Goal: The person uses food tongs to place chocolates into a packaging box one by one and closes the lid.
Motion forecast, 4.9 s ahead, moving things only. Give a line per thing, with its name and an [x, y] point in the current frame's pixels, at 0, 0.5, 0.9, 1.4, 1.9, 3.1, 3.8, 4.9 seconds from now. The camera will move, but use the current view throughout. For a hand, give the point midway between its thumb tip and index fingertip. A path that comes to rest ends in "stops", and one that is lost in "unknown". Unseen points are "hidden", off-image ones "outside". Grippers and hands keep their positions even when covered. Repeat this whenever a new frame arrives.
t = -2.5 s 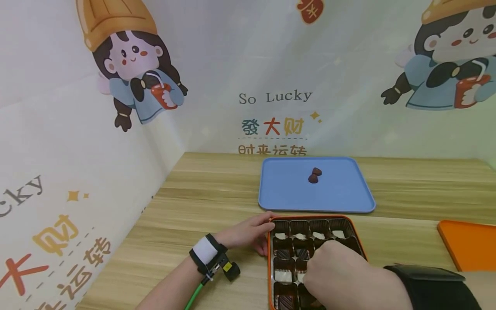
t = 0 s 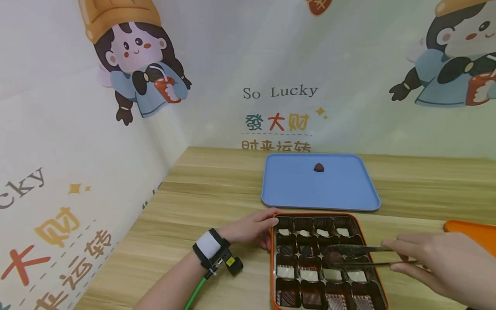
metal food tongs: [372, 257] [368, 288] [348, 299] [351, 257] [354, 222] [334, 167] [361, 182] [391, 286]
round dark chocolate: [333, 257] [338, 293] [337, 297] stops
triangular dark chocolate: [319, 168] [319, 168] [319, 168] [319, 168] [319, 168] [321, 167] [334, 183] [368, 291]
right hand: [368, 251] [367, 282] [355, 275] [340, 273] [348, 222] [330, 173] [355, 182] [394, 280]

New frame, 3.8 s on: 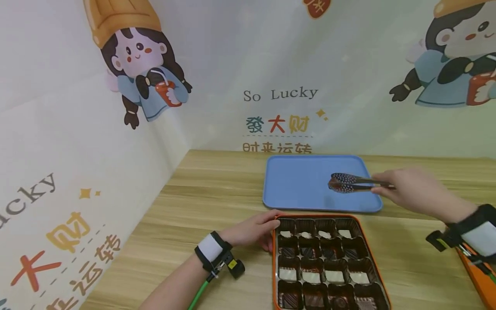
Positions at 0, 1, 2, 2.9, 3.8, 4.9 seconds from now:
metal food tongs: [363, 183] [396, 287] hidden hidden hidden [365, 186]
triangular dark chocolate: [336, 184] [371, 292] hidden hidden hidden [367, 303]
right hand: [356, 184] [397, 282] [357, 272] [363, 255] [355, 258] [360, 193]

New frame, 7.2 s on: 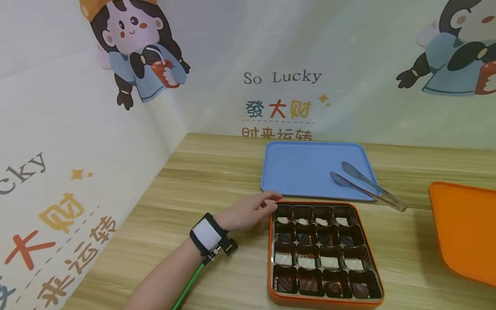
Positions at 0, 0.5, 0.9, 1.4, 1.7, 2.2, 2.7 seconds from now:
orange square box lid: hidden [381, 231] [361, 234] [338, 216] [331, 242] [332, 252] hidden
left hand: [273, 198] [293, 212] [281, 217] [273, 197] [272, 215] [272, 222] unknown

